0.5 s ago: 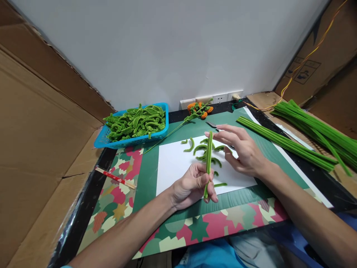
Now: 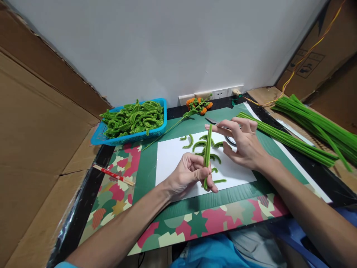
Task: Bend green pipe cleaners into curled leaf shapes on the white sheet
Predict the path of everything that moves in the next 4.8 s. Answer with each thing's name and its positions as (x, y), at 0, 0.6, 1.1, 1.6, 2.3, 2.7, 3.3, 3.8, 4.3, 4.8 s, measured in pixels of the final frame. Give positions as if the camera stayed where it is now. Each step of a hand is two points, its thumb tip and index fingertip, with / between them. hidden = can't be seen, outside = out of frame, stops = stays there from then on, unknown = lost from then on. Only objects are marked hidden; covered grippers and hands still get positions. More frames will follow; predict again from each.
folded green pipe cleaner: (208, 156) (213, 156) (220, 167) (220, 169) (218, 167) (219, 171) (218, 170) (216, 174) stops
left hand: (212, 170)/(210, 176) (223, 171)/(220, 174) (229, 191)/(226, 191) (229, 190)/(227, 191) (227, 183)/(223, 187) (227, 190)/(224, 192) (224, 179)/(227, 184) (226, 181)/(225, 186) (227, 185)/(224, 190) (227, 187)/(226, 191)
right hand: (228, 143)/(217, 124) (224, 136)/(217, 131) (224, 136)/(211, 141) (218, 142)/(213, 140) (220, 134)/(207, 136) (220, 139)/(211, 134) (215, 143)/(208, 137) (211, 148)/(205, 143) (214, 144)/(206, 143) (213, 149)/(212, 143)

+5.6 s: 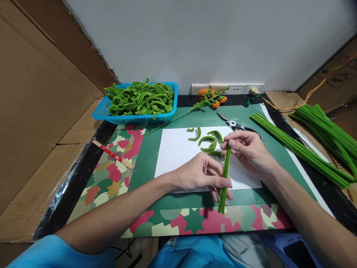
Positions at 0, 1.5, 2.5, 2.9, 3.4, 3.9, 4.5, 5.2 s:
folded green pipe cleaner: (225, 176) (226, 172) (225, 168) (223, 170) (247, 165) (248, 185) (234, 135) (236, 155)
left hand: (237, 187)/(227, 191) (231, 181)/(227, 183) (233, 179)/(225, 181) (231, 176)/(225, 180) (223, 156)/(227, 173) (220, 156)/(213, 173) (208, 139)/(207, 155) (211, 143)/(215, 160)
right hand: (228, 142)/(226, 140) (231, 135)/(226, 136) (241, 125)/(224, 136) (229, 134)/(219, 141) (235, 133)/(230, 128) (223, 187)/(240, 169) (226, 147)/(220, 136) (213, 155)/(210, 156)

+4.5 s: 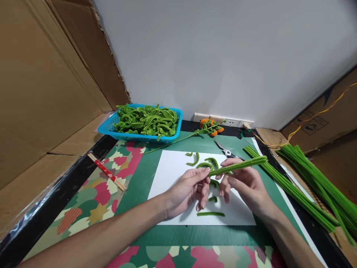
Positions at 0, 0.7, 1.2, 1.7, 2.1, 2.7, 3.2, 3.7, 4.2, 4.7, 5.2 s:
folded green pipe cleaner: (234, 167) (236, 187) (230, 185) (225, 179) (224, 180) (224, 180) (219, 173) (217, 179) (219, 186) (221, 190) (219, 193)
left hand: (210, 167)/(207, 183) (213, 172)/(215, 189) (212, 171)/(213, 181) (213, 169)/(212, 176) (217, 175)/(214, 178) (216, 173)/(212, 179) (214, 171)/(209, 178) (217, 175)/(209, 181) (223, 186)/(211, 189) (225, 189)/(213, 192) (227, 194)/(214, 195)
right hand: (227, 178)/(221, 166) (214, 184)/(211, 185) (216, 184)/(213, 186) (222, 180)/(217, 181) (220, 181)/(214, 181) (224, 182)/(221, 181) (223, 177)/(224, 182) (220, 187)/(219, 197) (224, 190)/(229, 205) (223, 192)/(233, 208) (218, 196)/(231, 212)

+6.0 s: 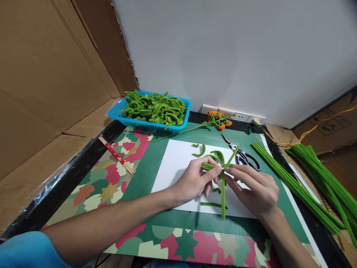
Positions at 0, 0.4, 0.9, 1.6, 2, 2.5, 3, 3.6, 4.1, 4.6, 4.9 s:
folded green pipe cleaner: (222, 171) (224, 171) (225, 174) (228, 185) (225, 172) (226, 177) (227, 169) (228, 167) (233, 165) (233, 166) (232, 168)
left hand: (227, 169)/(219, 171) (227, 171)/(220, 173) (225, 174)/(222, 175) (223, 196)/(223, 203) (227, 172)/(221, 172) (223, 179)/(225, 179) (226, 170)/(221, 171) (224, 171)/(215, 176) (222, 164)/(214, 171) (220, 168)/(214, 174) (220, 174)/(220, 178)
right hand: (230, 173)/(226, 173) (230, 173)/(226, 171) (230, 176)/(226, 175) (229, 184)/(232, 196) (235, 175)/(228, 175) (228, 180)/(227, 183) (227, 171)/(229, 174) (224, 165)/(228, 174) (231, 164)/(235, 171) (235, 164)/(235, 171) (234, 166)/(235, 176)

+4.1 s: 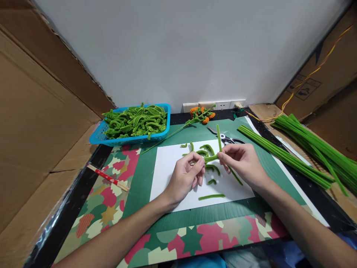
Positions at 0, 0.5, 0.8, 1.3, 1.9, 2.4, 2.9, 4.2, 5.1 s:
folded green pipe cleaner: (218, 157) (217, 158) (216, 161) (219, 153) (209, 161) (209, 165) (213, 168) stops
left hand: (206, 159)/(203, 168) (206, 164)/(203, 170) (205, 170)/(207, 173) (208, 160)/(211, 166) (200, 152)/(200, 164) (208, 163)/(206, 179) (211, 168)/(205, 185) (218, 182)/(215, 185) (214, 177)/(216, 179)
right hand: (213, 157)/(221, 162) (216, 157)/(221, 162) (215, 159)/(221, 167) (220, 152)/(218, 156) (210, 165)/(212, 169) (204, 174)/(209, 179) (206, 178)/(215, 179) (210, 165)/(214, 169) (210, 161)/(215, 165)

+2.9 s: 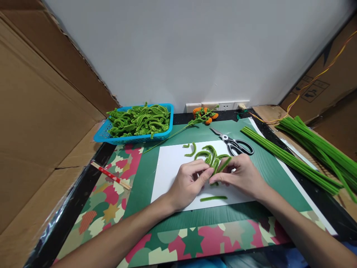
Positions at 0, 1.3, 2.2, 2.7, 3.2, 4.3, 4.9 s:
folded green pipe cleaner: (215, 169) (217, 170) (217, 169) (216, 169) (206, 160) (206, 161) (209, 163)
left hand: (214, 169)/(207, 186) (220, 184)/(217, 186) (216, 178)/(218, 180) (218, 178)/(217, 185) (210, 161)/(208, 171) (206, 158)/(201, 161) (213, 164)/(212, 165)
right hand: (208, 179)/(217, 180) (213, 166)/(217, 170) (213, 162)/(217, 166) (212, 162)/(216, 170) (213, 164)/(214, 157) (211, 167)/(213, 160) (215, 155)/(212, 152)

